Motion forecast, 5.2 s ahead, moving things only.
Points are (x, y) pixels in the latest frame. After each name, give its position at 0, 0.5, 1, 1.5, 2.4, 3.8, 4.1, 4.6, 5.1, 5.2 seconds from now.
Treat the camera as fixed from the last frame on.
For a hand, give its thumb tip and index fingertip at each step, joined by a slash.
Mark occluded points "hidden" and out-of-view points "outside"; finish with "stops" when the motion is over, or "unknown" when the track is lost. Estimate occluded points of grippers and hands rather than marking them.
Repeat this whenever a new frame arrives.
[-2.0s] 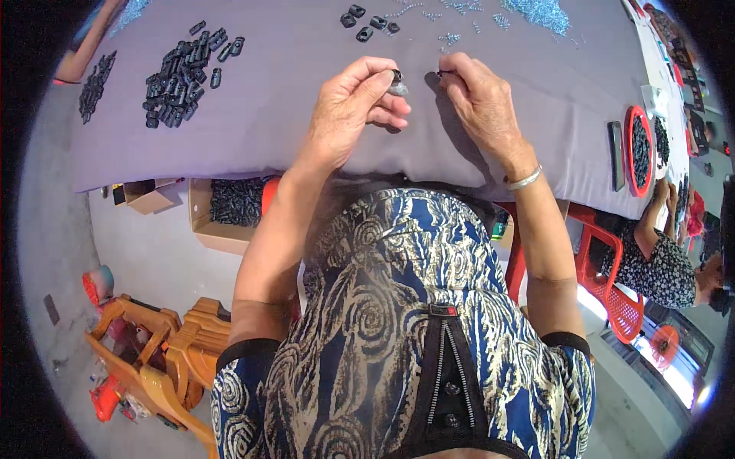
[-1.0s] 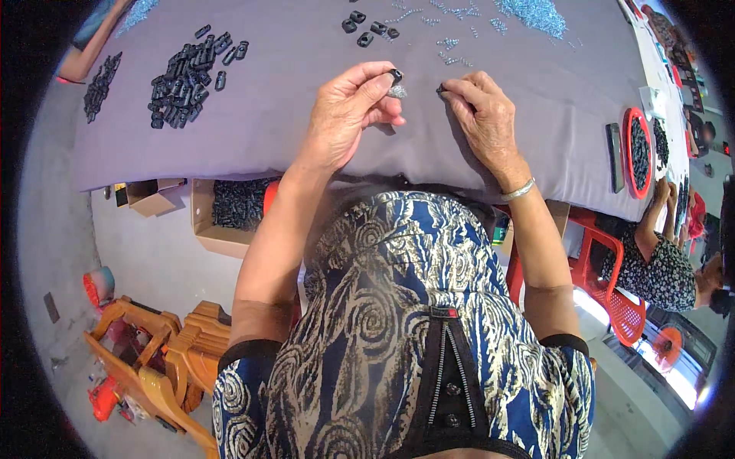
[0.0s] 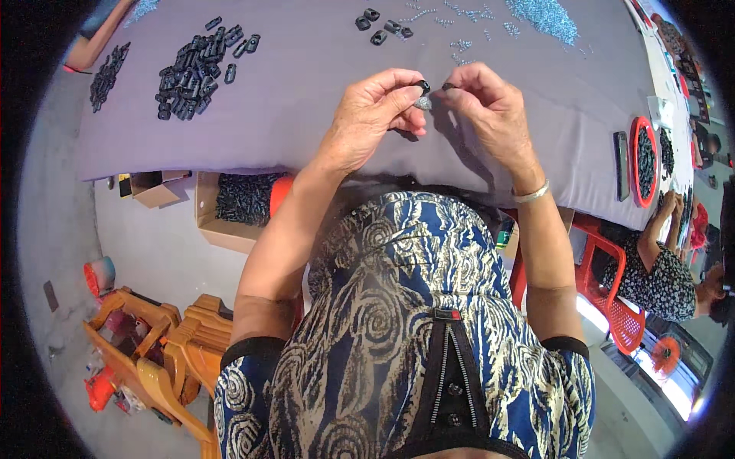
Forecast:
black plastic cord-lock shell: (423, 87) (427, 90) (428, 94) (427, 99) (435, 121) (419, 96) (417, 90) stops
small black plastic insert: (448, 86) (436, 87) hidden hidden hidden (447, 92) (440, 91) (428, 90) stops
left hand: (412, 89)/(423, 85) (419, 93)/(430, 87) (419, 97)/(430, 91) (424, 101)/(436, 99) (431, 123)/(437, 124) (413, 98)/(426, 94) (412, 97)/(420, 85) (416, 102)/(424, 83) (409, 103)/(416, 88) (408, 102)/(414, 86)
right hand: (453, 92)/(451, 88) (447, 88)/(439, 84) (444, 90)/(445, 92) (445, 93)/(449, 98) (448, 113)/(459, 121) (459, 98)/(458, 97) (451, 92)/(449, 90) (431, 91)/(428, 94) (424, 95)/(422, 93) (425, 94)/(423, 92)

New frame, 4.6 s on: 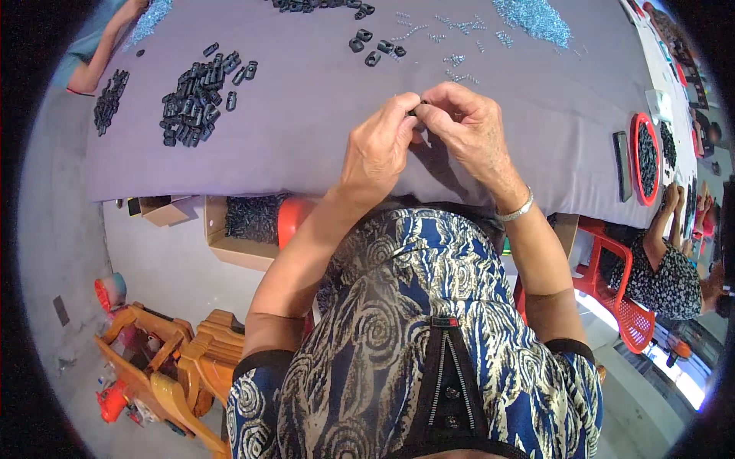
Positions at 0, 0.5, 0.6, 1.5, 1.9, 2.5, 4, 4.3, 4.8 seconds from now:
black plastic cord-lock shell: (415, 110) (413, 107) (415, 104) (407, 104) (375, 84) (374, 85) hidden (373, 87) (377, 86)
small black plastic insert: (423, 104) (419, 103) (420, 103) (437, 109) (443, 111) (439, 110) (394, 81) stops
left hand: (411, 117)/(417, 98) (405, 118)/(411, 104) (404, 118)/(409, 102) (408, 111)/(407, 94) (373, 88)/(375, 78) (372, 91)/(374, 80) unknown
right hand: (425, 105)/(422, 108) (418, 110)/(416, 108) (419, 109)/(418, 107) (428, 106)/(421, 90) (473, 98)/(471, 95) (449, 120)/(446, 110) (392, 52)/(391, 44) (389, 49)/(399, 42) (414, 64)/(405, 64)

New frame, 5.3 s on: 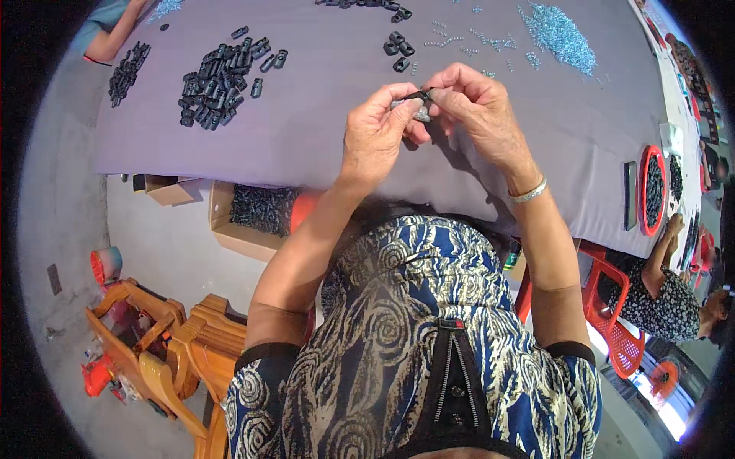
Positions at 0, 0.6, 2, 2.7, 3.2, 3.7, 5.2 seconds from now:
left hand: (416, 102)/(419, 91) (415, 104)/(423, 94) (422, 108)/(431, 108) (421, 114)/(426, 116) (419, 113)/(424, 115) (416, 109)/(426, 106) (442, 131)/(449, 119)
right hand: (438, 88)/(432, 92) (442, 92)/(436, 95) (439, 93)/(439, 102) (433, 104)/(438, 112) (435, 106)/(432, 103) (425, 114)/(430, 105) (449, 111)/(450, 136)

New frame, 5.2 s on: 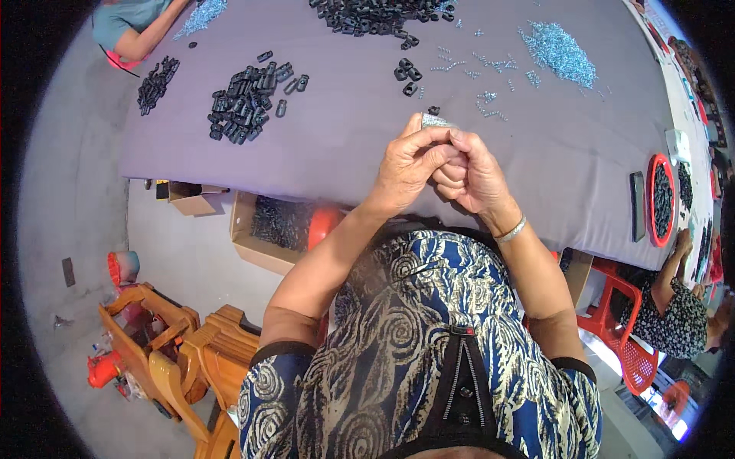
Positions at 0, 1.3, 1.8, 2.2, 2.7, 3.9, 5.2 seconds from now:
left hand: (450, 150)/(456, 139) (409, 125)/(408, 112) (413, 132)/(413, 119) (410, 127)/(409, 115) (398, 118)/(397, 103) (403, 111)/(408, 104) (401, 108)/(404, 98)
right hand: (455, 132)/(456, 155) (513, 129)/(512, 169) (502, 129)/(501, 161) (455, 109)/(454, 113) (412, 93)/(413, 82) (437, 88)/(428, 81) (422, 105)/(416, 96)

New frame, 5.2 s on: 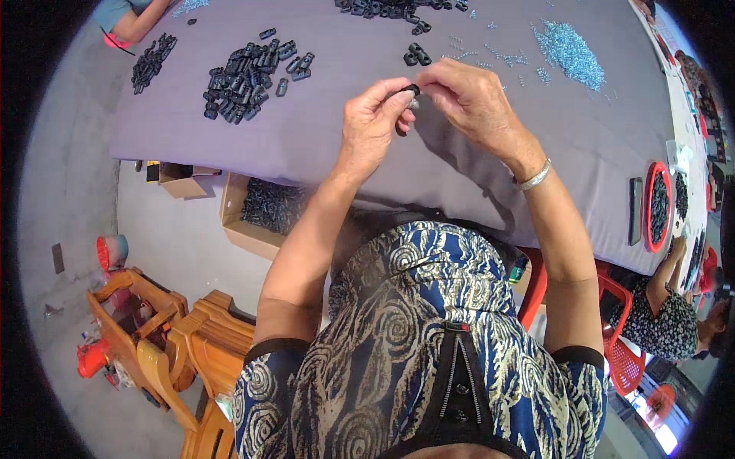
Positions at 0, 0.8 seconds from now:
right hand: (432, 93)/(427, 84) (476, 83)/(471, 77)

